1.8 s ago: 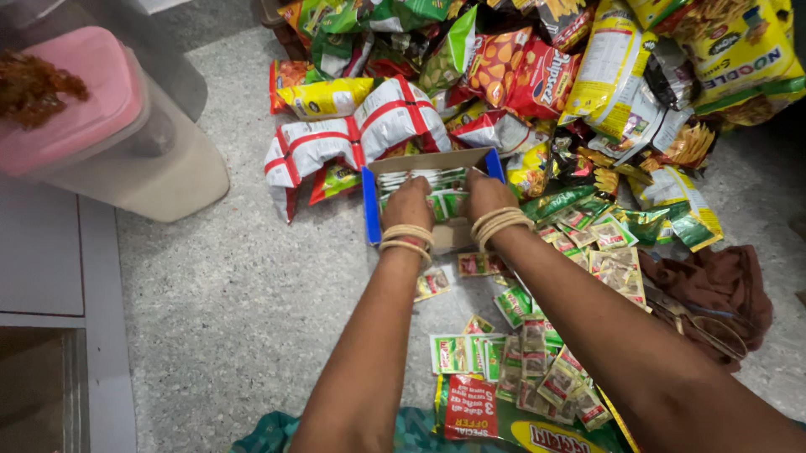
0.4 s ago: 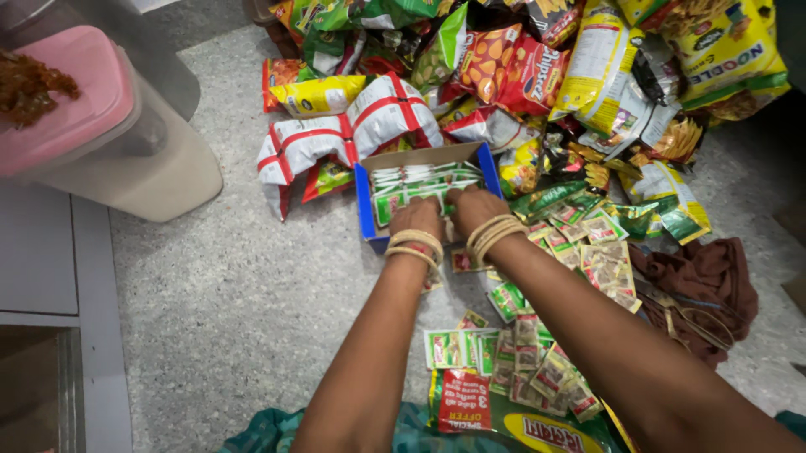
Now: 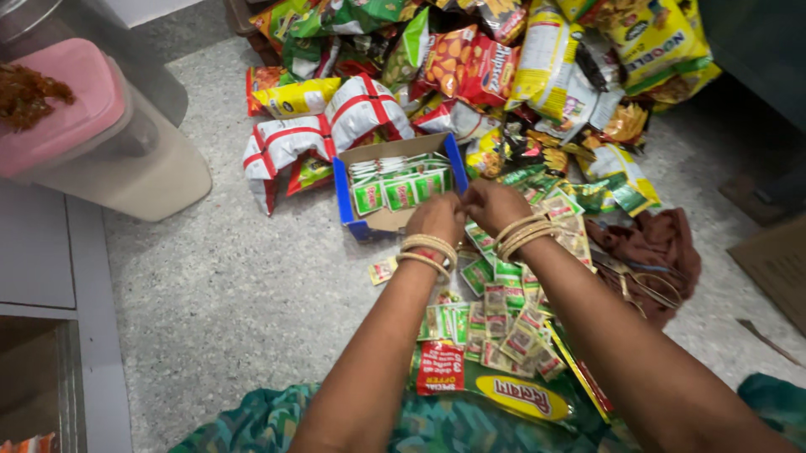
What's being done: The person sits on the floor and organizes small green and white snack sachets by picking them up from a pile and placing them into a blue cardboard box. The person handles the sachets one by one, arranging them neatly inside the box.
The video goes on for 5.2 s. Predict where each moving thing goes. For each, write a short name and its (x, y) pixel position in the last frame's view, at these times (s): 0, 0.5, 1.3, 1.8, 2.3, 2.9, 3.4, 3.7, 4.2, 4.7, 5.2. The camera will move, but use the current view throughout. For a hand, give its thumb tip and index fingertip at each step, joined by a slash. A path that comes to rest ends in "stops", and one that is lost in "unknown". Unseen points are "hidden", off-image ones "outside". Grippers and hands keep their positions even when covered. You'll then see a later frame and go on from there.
green and white sachet strip: (479, 276) (489, 271) (489, 276) (480, 278) (472, 253) (461, 218) (420, 201) (401, 192) (396, 202) (402, 201) (406, 197)
left hand: (463, 214)/(458, 207) (486, 279)/(469, 248) (489, 290)/(464, 263) (459, 273)/(455, 268) (480, 250)/(480, 254) (433, 216)/(436, 213) (392, 203)/(395, 190) (372, 190)/(371, 183) (367, 197)/(367, 190) (386, 200)/(387, 195) (400, 204)/(397, 195)
right hand: (467, 210)/(471, 202) (493, 265)/(496, 261) (495, 259)/(496, 256) (483, 271)/(485, 264) (486, 259)/(489, 250) (476, 210)/(469, 195) (440, 187)/(443, 180) (427, 181)/(429, 177) (415, 194)/(413, 187) (413, 188)/(411, 176) (413, 193)/(413, 184)

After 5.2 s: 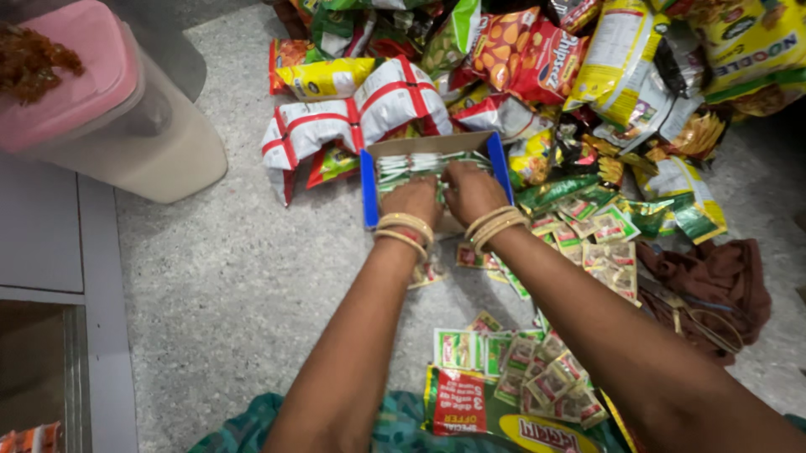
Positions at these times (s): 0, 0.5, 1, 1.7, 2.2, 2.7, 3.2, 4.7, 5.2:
green and white sachet strip: hidden (515, 266) (515, 266) (512, 262) (511, 248) (459, 178) (444, 193) (452, 191) (457, 193)
left hand: (433, 199)/(429, 188) (479, 225)/(482, 217) (475, 259)/(469, 249) (499, 273)/(492, 263) (513, 231)/(500, 223) (446, 175)/(436, 172) (410, 178)/(408, 174) (449, 196)/(443, 190) (473, 239)/(471, 239)
right hand: (448, 189)/(449, 179) (487, 209)/(490, 202) (520, 248)/(513, 233) (525, 247)/(529, 232) (537, 234)/(536, 226) (493, 174)/(500, 160) (474, 176)/(472, 173) (456, 199)/(454, 191) (484, 231)/(485, 227)

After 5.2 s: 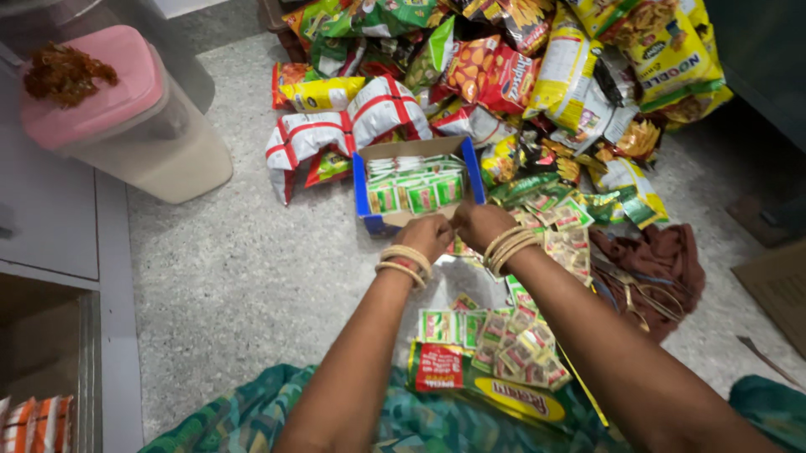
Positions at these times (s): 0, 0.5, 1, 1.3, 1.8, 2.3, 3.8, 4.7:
green and white sachet strip: (446, 327) (446, 327) (441, 316) (430, 263) (421, 189) (421, 180) (412, 195) (411, 197)
left hand: (448, 234)/(446, 234) (441, 335)/(446, 289) (432, 313)/(429, 296) (428, 252)/(425, 249) (396, 185)/(388, 193) (391, 183)/(380, 165) (400, 204)/(405, 201) (403, 217)/(398, 213)
right hand: (458, 227)/(460, 224) (467, 329)/(461, 294) (454, 309)/(453, 290) (448, 261)/(450, 252) (454, 182)/(451, 177) (447, 198)/(445, 184) (422, 198)/(415, 195) (404, 223)/(406, 203)

